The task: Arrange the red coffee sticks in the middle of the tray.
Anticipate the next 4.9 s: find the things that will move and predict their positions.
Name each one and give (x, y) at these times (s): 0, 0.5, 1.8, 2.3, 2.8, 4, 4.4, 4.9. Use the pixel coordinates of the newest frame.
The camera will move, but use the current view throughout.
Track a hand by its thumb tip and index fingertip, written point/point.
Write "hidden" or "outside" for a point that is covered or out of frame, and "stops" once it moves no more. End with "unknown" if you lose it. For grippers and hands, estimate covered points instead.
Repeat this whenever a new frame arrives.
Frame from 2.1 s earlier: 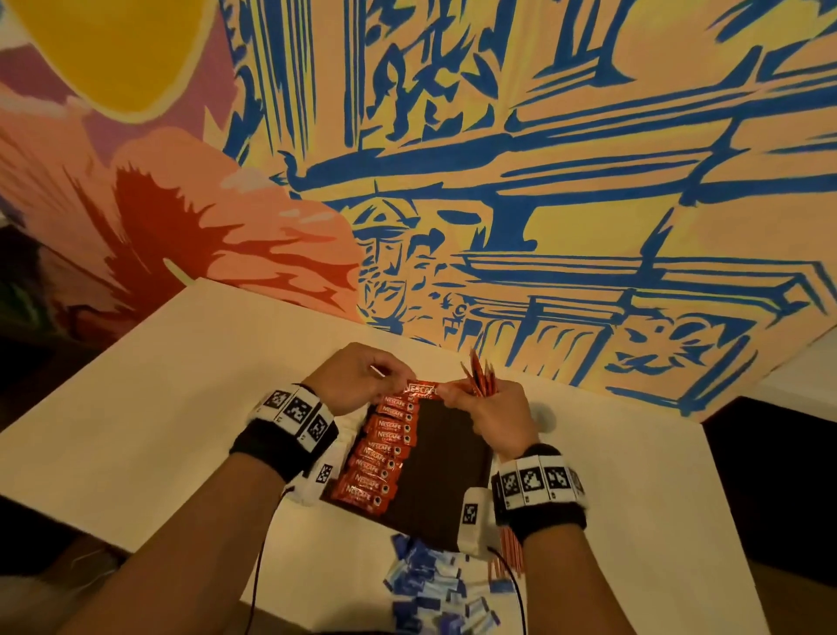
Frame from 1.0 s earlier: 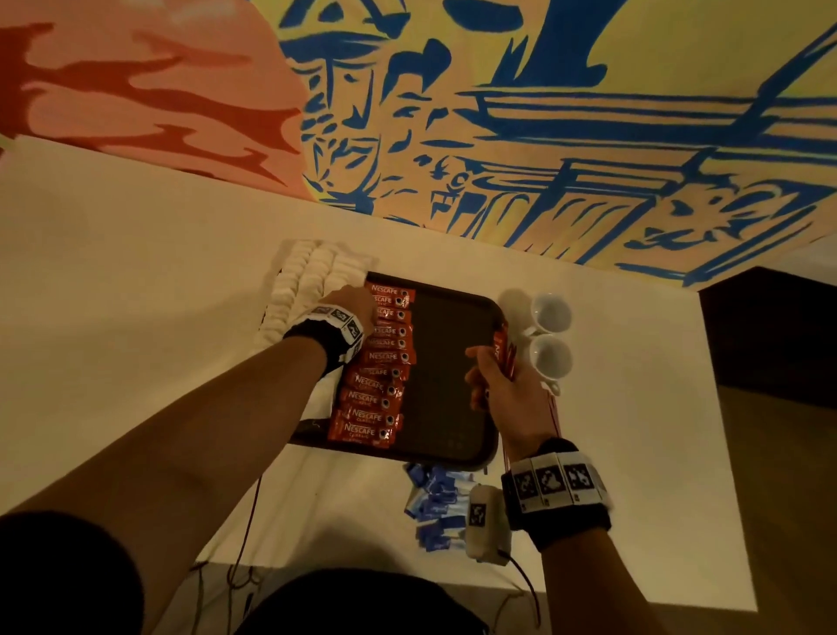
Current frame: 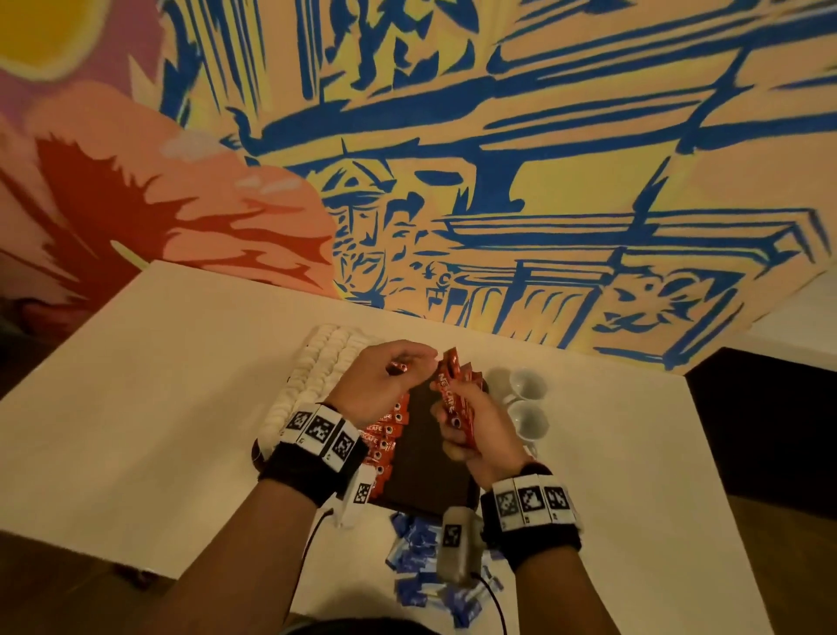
bunch of red coffee sticks: (458, 393) (523, 418) (493, 387) (453, 364) (449, 398) (457, 420) (466, 407) (535, 404)
red coffee stick: hidden (452, 385) (425, 396) (401, 369) (386, 351) (395, 363) hidden hidden
red coffee stick: hidden hidden hidden hidden hidden hidden (438, 406) (472, 407)
left hand: (432, 360)/(437, 354) (435, 386)/(434, 389) (411, 410)/(414, 394) (390, 370)/(398, 350) (376, 348)/(374, 341) (379, 344)/(379, 339) (424, 367)/(433, 368) (449, 407)/(454, 400)
right hand: (447, 378)/(432, 386) (486, 424)/(481, 419) (457, 391)/(454, 398) (425, 358)/(423, 370) (442, 376)/(425, 391) (449, 400)/(432, 406) (441, 388)/(426, 398) (487, 407)/(486, 393)

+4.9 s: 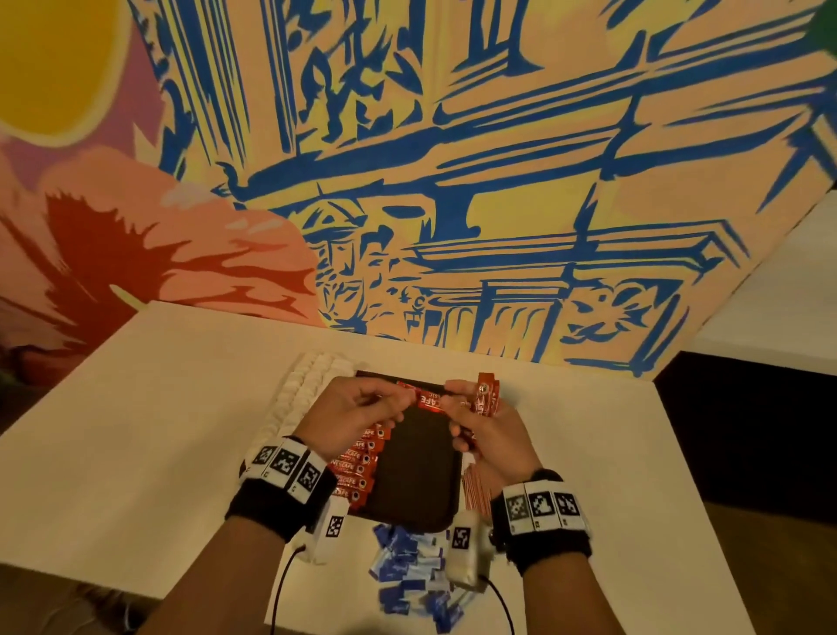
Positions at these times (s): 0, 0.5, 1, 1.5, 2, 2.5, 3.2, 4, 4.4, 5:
bunch of red coffee sticks: (485, 397) (451, 392) (453, 363) (418, 375) (428, 418) (430, 429) (414, 432) hidden hidden hidden
red coffee stick: (426, 399) (408, 401) (397, 379) (365, 379) (364, 368) (379, 385) stops
red coffee stick: hidden hidden hidden hidden hidden hidden (402, 429) (393, 410) (368, 395) (367, 406)
red coffee stick: hidden hidden hidden hidden hidden hidden hidden (441, 401) (425, 397) (440, 432)
left hand: (407, 400)/(413, 396) (406, 375)/(411, 361) (376, 375)/(387, 370) (355, 383)/(363, 365) (354, 367)/(353, 359) (355, 387)/(360, 383) (391, 405)/(394, 404) (377, 413)/(387, 408) (358, 400)/(370, 381) (358, 398)/(359, 390)
right hand: (443, 401)/(444, 390) (412, 410)/(415, 409) (413, 361)/(413, 371) (384, 384)/(382, 388) (412, 397)/(407, 403) (422, 413)/(414, 411) (406, 384)/(380, 426) (404, 398)/(404, 414) (393, 400)/(391, 416) (434, 408)/(427, 414)

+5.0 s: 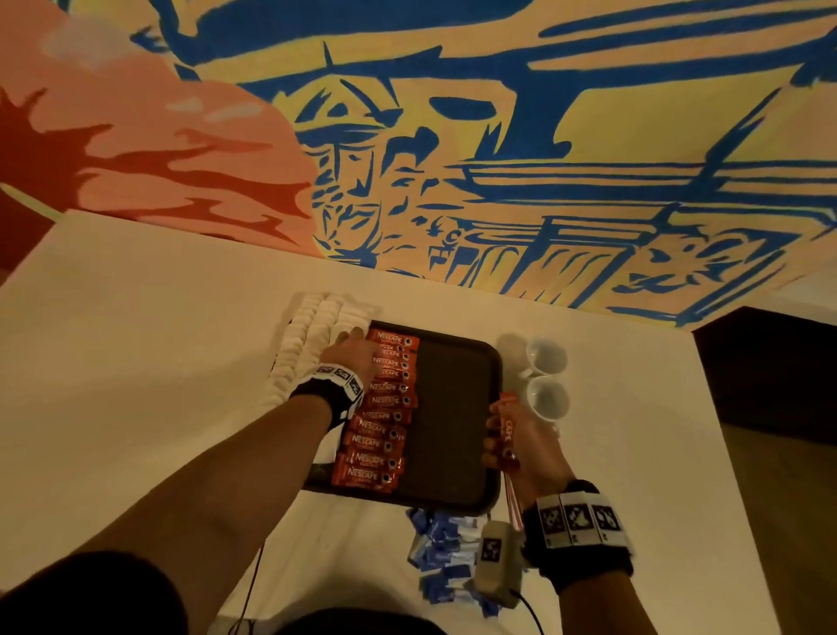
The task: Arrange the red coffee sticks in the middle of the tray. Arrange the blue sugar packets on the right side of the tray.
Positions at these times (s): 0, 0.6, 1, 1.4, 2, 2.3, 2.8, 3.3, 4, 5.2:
red coffee stick: (507, 435) (469, 424) (461, 428) (504, 506) (463, 491) (404, 446) (372, 445) hidden hidden hidden
left hand: (380, 363)/(378, 350) (419, 368)/(415, 362) (436, 425)/(438, 429) (511, 478)/(514, 459) (460, 514)/(469, 471) (391, 457)/(388, 430) (365, 477)/(362, 448) (448, 595)/(446, 554) (460, 591)/(460, 559) (413, 588)/(414, 550)
right hand: (497, 401)/(490, 411) (484, 408)/(479, 400) (478, 435)/(474, 429) (486, 492)/(502, 496) (486, 495)/(479, 495) (485, 466)/(478, 461) (525, 594)/(530, 551) (527, 591)/(521, 530) (501, 577)/(492, 541) (518, 561)/(521, 552)

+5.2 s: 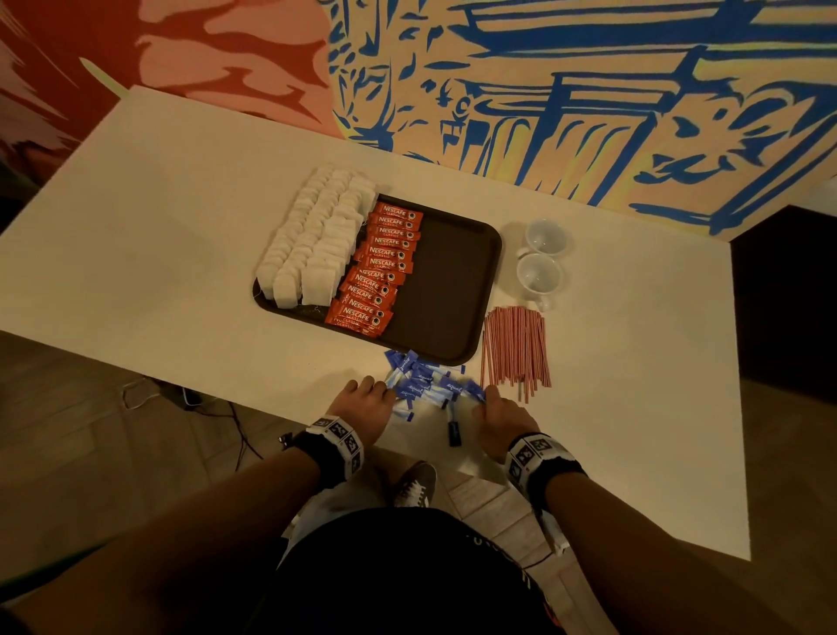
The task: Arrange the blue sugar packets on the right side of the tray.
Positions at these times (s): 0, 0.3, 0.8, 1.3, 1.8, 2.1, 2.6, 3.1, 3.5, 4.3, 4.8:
bunch of blue sugar packets: hidden hidden (388, 375) (377, 354) (415, 289) (430, 216) (374, 113) hidden hidden hidden hidden
bunch of blue sugar packets: hidden (471, 402) (441, 407) (471, 398) (469, 304) (465, 243) (416, 160) (417, 86) (452, 88) (526, 93) (558, 125)
blue sugar packet: hidden hidden hidden hidden hidden hidden hidden hidden hidden (448, 67) (475, 139)
left hand: (382, 408)/(388, 383) (374, 393)/(373, 371) (393, 386)/(380, 372) (377, 366)/(365, 366) (410, 312)/(433, 305) (459, 218)/(451, 243) (397, 109)/(407, 160) (417, 58)/(446, 74) (436, 81)/(453, 56) (407, 78)/(426, 64) (437, 128)/(447, 130)
right hand: (479, 401)/(486, 400) (447, 418)/(478, 410) (453, 412)/(462, 410) (474, 406)/(485, 407) (463, 319)/(464, 330) (446, 245)/(445, 267) (422, 120)/(419, 185) (368, 10)/(372, 60) (415, 4)/(398, 61) (484, 46)/(476, 111) (505, 117)/(522, 155)

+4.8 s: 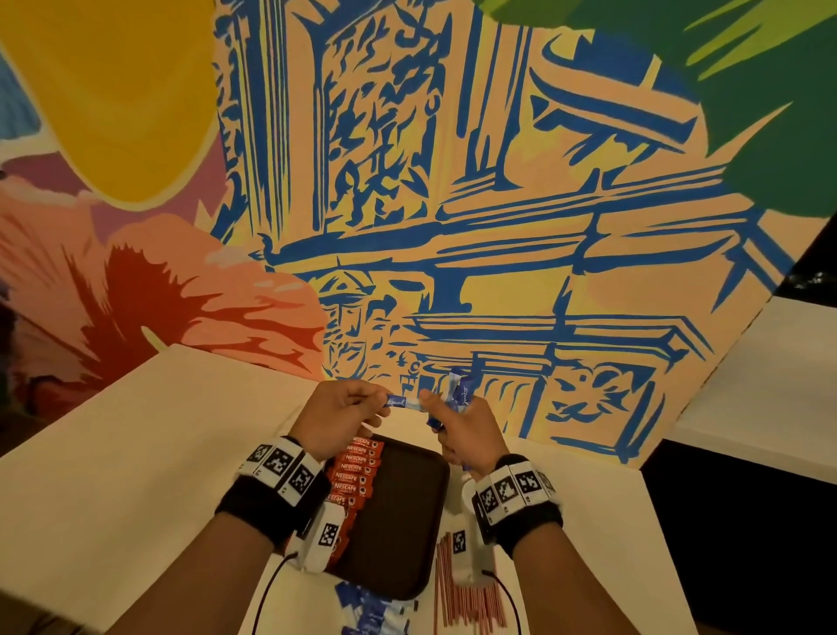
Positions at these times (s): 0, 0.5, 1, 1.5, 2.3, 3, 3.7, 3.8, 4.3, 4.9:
bunch of blue sugar packets: (454, 394) (456, 430) (428, 448) (418, 449) (406, 432) (432, 435) (427, 423) (419, 421) (406, 417) (389, 425)
blue sugar packet: (404, 402) (368, 463) (355, 563) (359, 573) (355, 568) stops
blue sugar packet: hidden hidden hidden hidden (383, 429) (389, 442) (386, 427) (385, 425) (372, 444) (370, 461)
left hand: (384, 395)/(390, 396) (338, 464)/(343, 463) (334, 538)/(345, 540) (341, 546)/(339, 552) (385, 422)/(391, 429) (380, 443)/(391, 428) (366, 423)/(373, 415) (367, 426)/(378, 418) (367, 422)/(370, 407) (368, 432)/(365, 424)
right hand: (423, 390)/(437, 409) (433, 424)/(437, 449) (406, 449)/(418, 470) (397, 450)/(408, 471) (378, 440)/(397, 458) (410, 429)/(416, 457) (407, 410)/(403, 442) (397, 409)/(396, 440) (382, 430)/(395, 441) (367, 441)/(382, 447)

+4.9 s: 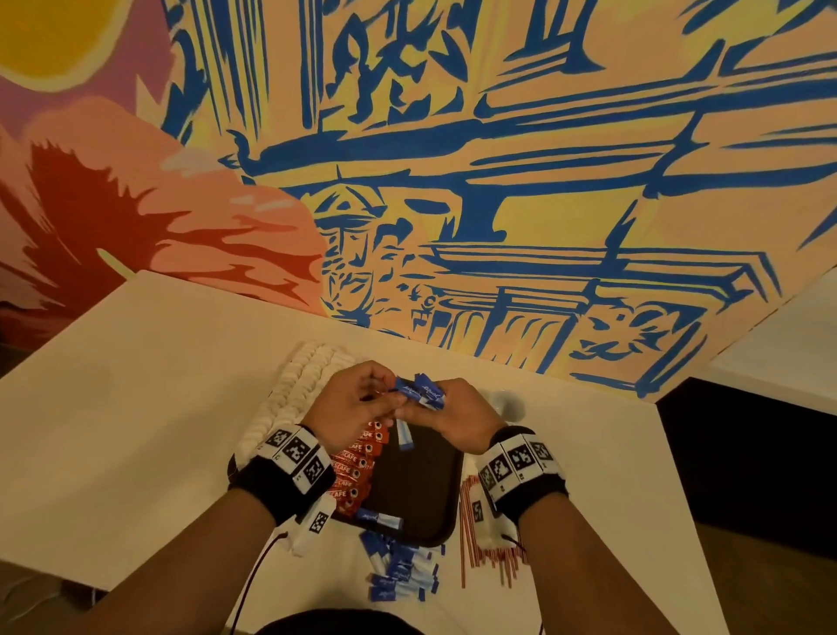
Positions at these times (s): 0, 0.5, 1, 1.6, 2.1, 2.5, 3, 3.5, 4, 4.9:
bunch of blue sugar packets: (424, 391) (441, 383) (437, 387) (474, 385) (470, 439) (432, 471) (422, 480) (431, 479) (426, 484) (432, 447)
blue sugar packet: (404, 433) (412, 403) (410, 407) (408, 413) (374, 437) (354, 500) (376, 473) (398, 485) (397, 488) (386, 494)
blue sugar packet: hidden (406, 385) (406, 394) (412, 401) (419, 455) (396, 494) (389, 497) (394, 497) (389, 502) (389, 502)
left hand: (398, 398)/(394, 389) (384, 392)/(395, 387) (394, 390)/(396, 386) (385, 394)/(388, 389) (350, 434)/(354, 426) (336, 495)/(343, 489) (357, 473)/(367, 472) (380, 470)/(391, 474) (382, 476)/(393, 477) (411, 446)/(414, 438)
right hand: (398, 410)/(417, 417) (420, 378)/(420, 399) (411, 389)/(426, 412) (441, 394)/(439, 401) (439, 454)/(446, 467) (422, 492)/(433, 502) (403, 498)/(419, 502) (414, 498)/(424, 502) (407, 502)/(418, 503) (413, 459)/(427, 473)

